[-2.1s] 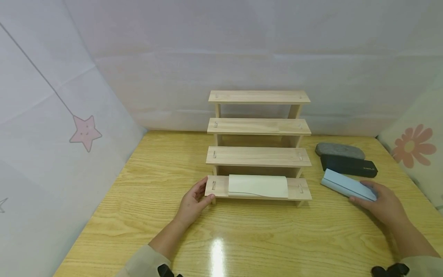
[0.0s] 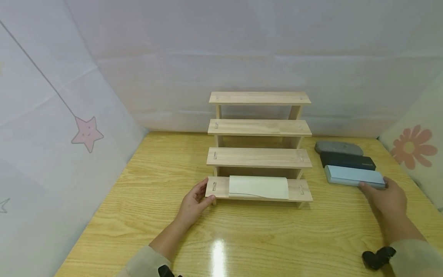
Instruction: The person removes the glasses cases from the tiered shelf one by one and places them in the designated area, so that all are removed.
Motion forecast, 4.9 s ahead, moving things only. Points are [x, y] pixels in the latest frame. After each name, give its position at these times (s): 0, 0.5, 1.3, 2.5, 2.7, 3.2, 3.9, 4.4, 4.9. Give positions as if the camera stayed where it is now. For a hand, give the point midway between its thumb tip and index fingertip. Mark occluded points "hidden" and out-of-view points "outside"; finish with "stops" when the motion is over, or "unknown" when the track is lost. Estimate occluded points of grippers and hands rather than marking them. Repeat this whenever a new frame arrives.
right hand: [372, 180] [370, 177] [350, 166] [313, 165] [307, 167] [292, 175] [272, 183] [263, 186] [259, 188]

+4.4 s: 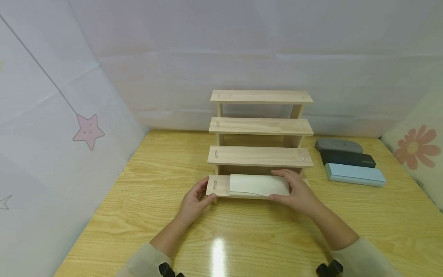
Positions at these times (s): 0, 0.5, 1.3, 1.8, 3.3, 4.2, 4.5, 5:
cream white glasses case: [260, 185] [260, 185] [259, 186] [259, 186] [280, 178] [311, 168] [323, 166] [341, 166]
right hand: [264, 185] [260, 187] [258, 187] [259, 187] [282, 180] [313, 171] [325, 169] [343, 170]

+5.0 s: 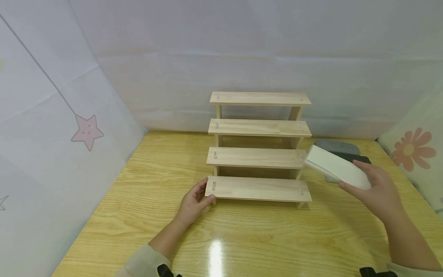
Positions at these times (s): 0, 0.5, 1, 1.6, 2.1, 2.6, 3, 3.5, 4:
cream white glasses case: [339, 168] [351, 173] [356, 180] [358, 187] [357, 192] [358, 196] [356, 198] stops
right hand: [341, 172] [353, 176] [358, 183] [360, 190] [359, 194] [360, 198] [358, 202] stops

